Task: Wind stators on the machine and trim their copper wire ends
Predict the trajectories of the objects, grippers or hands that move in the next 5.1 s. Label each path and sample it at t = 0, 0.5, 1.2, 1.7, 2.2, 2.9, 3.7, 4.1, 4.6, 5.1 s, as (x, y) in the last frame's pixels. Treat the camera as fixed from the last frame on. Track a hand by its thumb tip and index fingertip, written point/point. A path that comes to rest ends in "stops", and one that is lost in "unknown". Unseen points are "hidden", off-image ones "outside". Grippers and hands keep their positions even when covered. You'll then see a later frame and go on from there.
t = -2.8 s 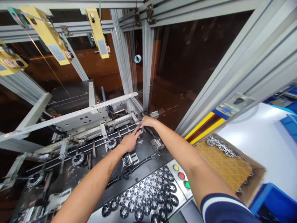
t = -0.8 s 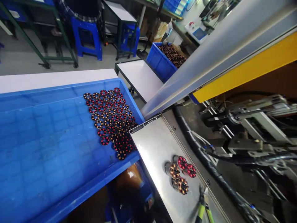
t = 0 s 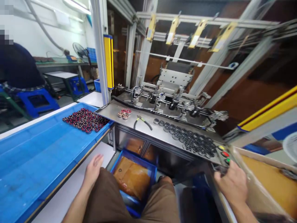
copper-wound stator: (121, 115) (118, 113) (113, 130) (137, 174) (138, 168) (138, 163) (140, 164) (137, 161) (138, 162) (138, 166)
left hand: (106, 154)/(104, 149) (123, 113)/(122, 110) (119, 133)/(108, 121) (136, 182)/(134, 164) (141, 175)/(136, 150) (141, 168)/(137, 145) (146, 171)/(139, 144) (140, 167)/(133, 142) (140, 169)/(139, 149) (143, 171)/(144, 155)
right hand: (218, 167)/(231, 158) (227, 173)/(240, 165) (218, 164)/(244, 158) (148, 175)/(150, 180) (159, 173)/(156, 172) (144, 181)/(141, 181) (149, 164)/(152, 172) (149, 175)/(152, 175) (151, 159)/(152, 166) (150, 166)/(152, 164)

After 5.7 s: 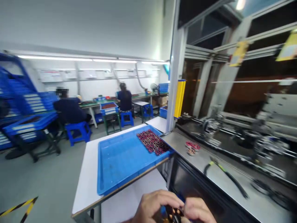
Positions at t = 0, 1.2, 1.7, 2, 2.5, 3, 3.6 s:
copper-wound stator: (174, 214) (136, 210) (140, 204) (142, 201) (154, 216) (162, 222) outside
left hand: outside/(182, 205) outside/(142, 198) unknown

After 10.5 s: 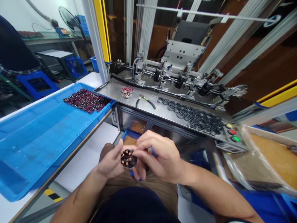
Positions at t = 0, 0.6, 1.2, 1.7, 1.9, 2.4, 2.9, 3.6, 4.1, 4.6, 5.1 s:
copper-wound stator: (128, 159) (133, 152) (127, 146) (133, 154) (137, 159) (144, 154) (143, 155) (136, 155) (130, 157) (118, 146) (107, 140)
left hand: (122, 139)/(138, 152) (133, 164)/(125, 142) (128, 158)/(123, 146) (132, 169)/(129, 153) (125, 162)/(130, 155) (140, 169)/(138, 144) (140, 165)/(140, 146) (132, 162)/(139, 148) (126, 165)/(124, 142) (117, 154)/(116, 142) (106, 144)/(106, 133)
right hand: (135, 152)/(137, 154) (141, 146)/(144, 151) (131, 154)/(136, 161) (146, 153)/(127, 155) (145, 168)/(130, 153) (146, 160)/(148, 148) (152, 162)/(151, 161) (148, 163)/(143, 163) (130, 159)/(132, 153) (138, 104)/(145, 95) (144, 105)/(147, 99)

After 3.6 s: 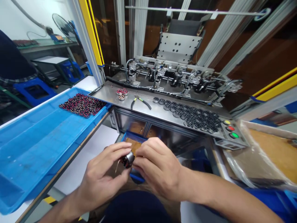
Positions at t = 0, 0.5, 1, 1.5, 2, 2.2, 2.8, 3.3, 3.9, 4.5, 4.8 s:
copper-wound stator: (128, 159) (120, 161) (110, 151) (98, 145) (110, 144) (119, 146) (120, 149) (117, 151) (116, 155) (117, 155) (115, 154)
green and black wire cutters: (138, 100) (138, 100) (138, 100) (140, 100) (144, 164) (140, 170) (139, 169) (136, 170) (134, 168) (136, 165) (144, 163)
left hand: (125, 167)/(131, 152) (120, 170)/(115, 146) (110, 159)/(107, 146) (98, 149)/(97, 137) (108, 146)/(110, 137) (122, 152)/(120, 137) (122, 155)/(120, 140) (115, 155)/(115, 147) (115, 160)/(115, 151) (116, 163)/(117, 155) (114, 164)/(108, 151)
right hand: (138, 167)/(134, 167) (118, 165)/(121, 158) (132, 106)/(139, 96) (139, 106)/(142, 100) (144, 175)/(140, 157) (144, 183)/(135, 159) (144, 182)/(132, 157) (144, 186)/(130, 157) (140, 182)/(127, 156) (141, 178)/(130, 154) (150, 179)/(139, 154)

